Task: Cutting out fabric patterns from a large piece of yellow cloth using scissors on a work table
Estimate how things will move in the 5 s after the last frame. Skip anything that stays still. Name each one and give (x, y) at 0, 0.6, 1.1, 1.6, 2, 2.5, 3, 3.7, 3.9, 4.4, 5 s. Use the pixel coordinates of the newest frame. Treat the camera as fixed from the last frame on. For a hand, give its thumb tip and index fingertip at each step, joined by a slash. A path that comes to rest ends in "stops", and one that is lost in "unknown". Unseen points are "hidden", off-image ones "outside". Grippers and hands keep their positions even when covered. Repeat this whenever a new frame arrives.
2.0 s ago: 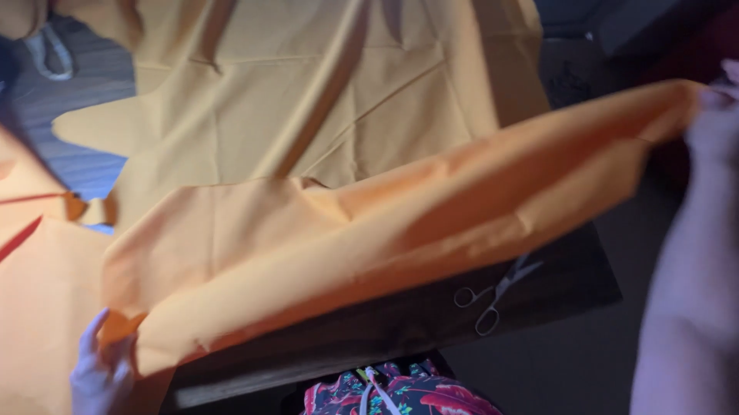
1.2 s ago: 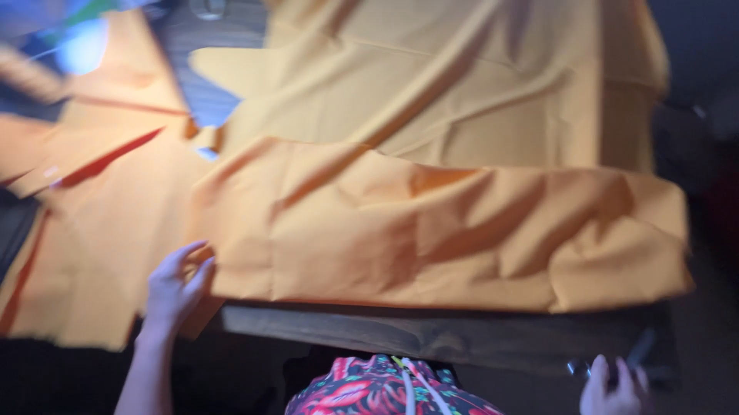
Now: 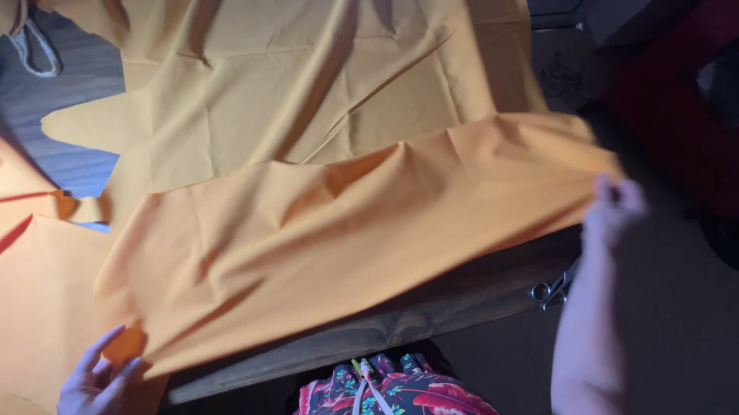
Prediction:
large yellow cloth: (335, 156) (340, 172) (348, 189) (337, 178) (305, 151) (275, 169) (248, 201) (217, 200) stops
yellow fabric pattern piece: (40, 282) (40, 282) (40, 282) (40, 282) (40, 282) (40, 282) (40, 282) (40, 282) (40, 282) (18, 303) (234, 274)
left hand: (141, 362)/(123, 329) (154, 345)/(138, 325) (171, 319)/(143, 286) (135, 249)/(140, 225) (154, 228)/(95, 201) (259, 322)/(223, 295) (168, 346)/(123, 353) (30, 394)/outside (19, 366)/outside (28, 335)/(17, 321) (174, 363)/(187, 327)
right hand: (606, 180)/(609, 190) (531, 167)/(538, 160) (542, 203)/(528, 185) (509, 162)/(502, 146) (447, 160)/(458, 126) (402, 287)/(401, 237) (371, 308)/(359, 257) (217, 367)/(216, 318) (212, 368)/(214, 319) (228, 348)/(229, 306) (322, 300)/(298, 290)

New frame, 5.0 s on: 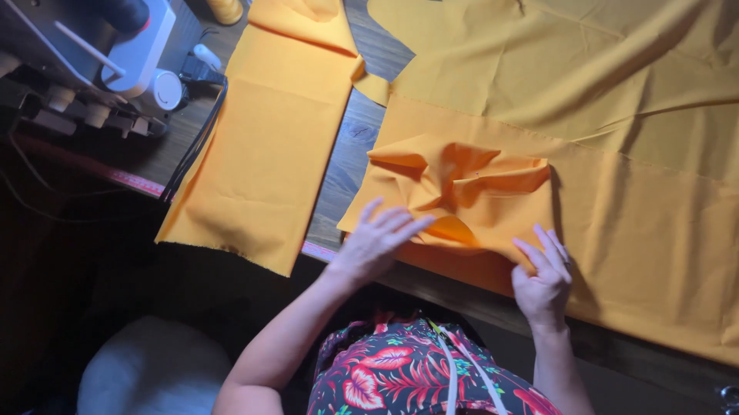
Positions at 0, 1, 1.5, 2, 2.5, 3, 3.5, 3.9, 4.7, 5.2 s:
yellow fabric pattern piece: (456, 196) (509, 247) (515, 218) (527, 224) (532, 224) (517, 220) (475, 189) (468, 188) (484, 194) (511, 215)
left hand: (392, 238)/(430, 217) (354, 223)/(380, 222) (406, 118)/(402, 122) (387, 159)/(370, 125) (382, 176)/(362, 149) (364, 215)/(345, 194) (357, 234)/(340, 213) (358, 230)/(343, 209) (350, 224)/(361, 229) (386, 231)/(386, 234)
right hand: (530, 263)/(517, 242) (645, 293)/(663, 281) (684, 258)/(690, 247) (653, 265)/(696, 261) (679, 282)/(694, 274) (616, 194)/(643, 187) (431, 116)/(439, 110) (435, 109)/(438, 99) (408, 255)/(407, 235) (418, 255)/(417, 247)

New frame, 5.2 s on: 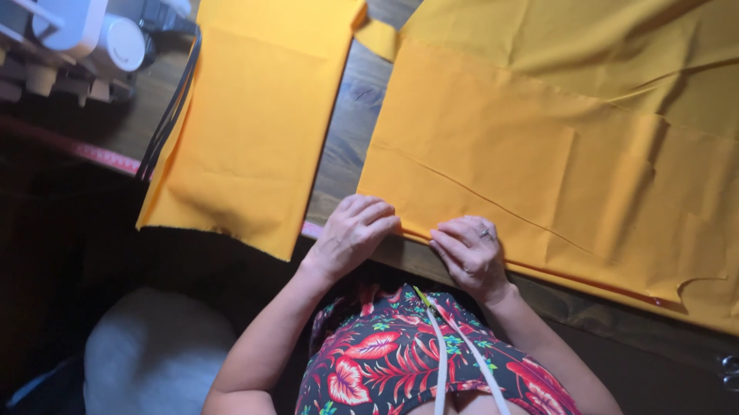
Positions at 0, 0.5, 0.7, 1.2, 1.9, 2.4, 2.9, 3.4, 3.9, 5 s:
yellow fabric pattern piece: (537, 202) (547, 197) (550, 194) (545, 201) (552, 216) (542, 214) (542, 218) (543, 209) (535, 215) (568, 213)
left hand: (397, 221)/(396, 223) (397, 221)/(402, 225) (395, 227)/(402, 231) (413, 232)/(416, 234) (406, 242)/(409, 246) (392, 234)/(397, 240) (414, 266)/(410, 244) (426, 269)/(429, 245) (518, 300)/(548, 272) (517, 296)/(539, 282)
right hand: (430, 244)/(430, 235) (446, 245)/(440, 237) (504, 259)/(493, 251) (663, 304)/(669, 304) (642, 302)/(656, 305) (647, 304)/(662, 305) (649, 306)/(661, 304) (649, 309)/(663, 313) (632, 304)/(648, 304) (577, 288)/(622, 257)

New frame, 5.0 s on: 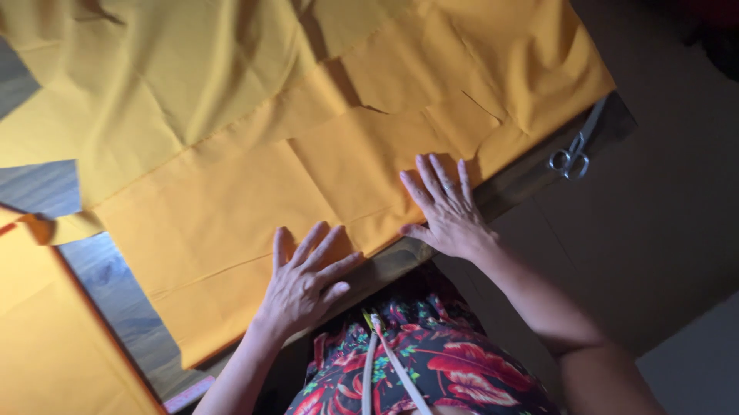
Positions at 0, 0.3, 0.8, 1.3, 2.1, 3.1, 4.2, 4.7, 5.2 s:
yellow fabric pattern piece: (318, 207) (318, 207) (318, 207) (318, 207) (325, 198) (329, 193) (295, 201) (295, 195) (293, 196)
left hand: (350, 289)/(361, 257) (334, 240)/(321, 204) (347, 240)/(327, 185) (331, 240)/(299, 217) (390, 242)/(396, 223) (397, 242)/(396, 232) (243, 326)/(207, 318) stops
right hand: (398, 227)/(404, 173) (368, 230)/(381, 170) (367, 184)/(375, 120) (406, 202)/(412, 128) (477, 193)/(469, 183) (450, 184)/(457, 178) (297, 160)/(285, 141) (136, 182)/(140, 177) (134, 184)/(130, 174)

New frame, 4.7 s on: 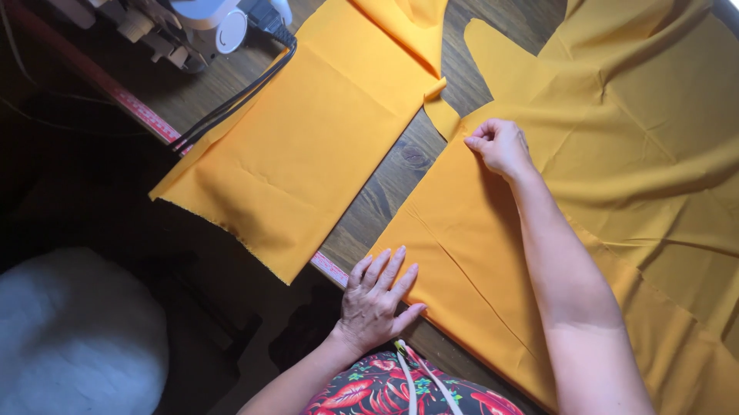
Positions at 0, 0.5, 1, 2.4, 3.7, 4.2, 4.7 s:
yellow fabric pattern piece: (508, 277) (503, 273) (501, 266) (534, 309) stops
left hand: (426, 303)/(415, 267) (425, 305)/(413, 268) (432, 313)/(430, 288) (463, 336)/(472, 287) outside outside outside
right hand: (468, 141)/(475, 144) (468, 141)/(477, 137) (463, 163)/(472, 157) (523, 388)/(555, 365) outside outside outside

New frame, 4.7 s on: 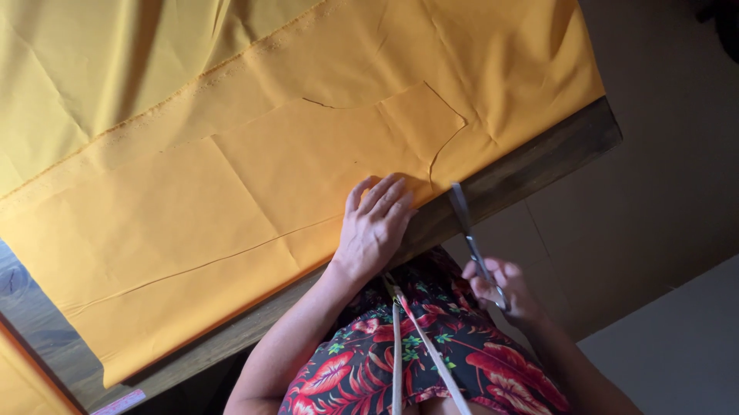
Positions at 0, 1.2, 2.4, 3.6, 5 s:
metal scissors: (475, 248) (462, 242) (448, 237) (433, 211) (421, 183)
yellow fabric pattern piece: (254, 207) (254, 207) (254, 207) (262, 179) (285, 156)
left hand: (420, 207)/(415, 194) (432, 210)/(432, 196) (429, 203)/(435, 186) (432, 191)/(437, 181) (437, 127)/(460, 101)
right hand: (471, 284)/(465, 274) (462, 283)/(456, 278) (439, 272)/(442, 274) (416, 242)/(412, 255) (388, 194)/(383, 216)

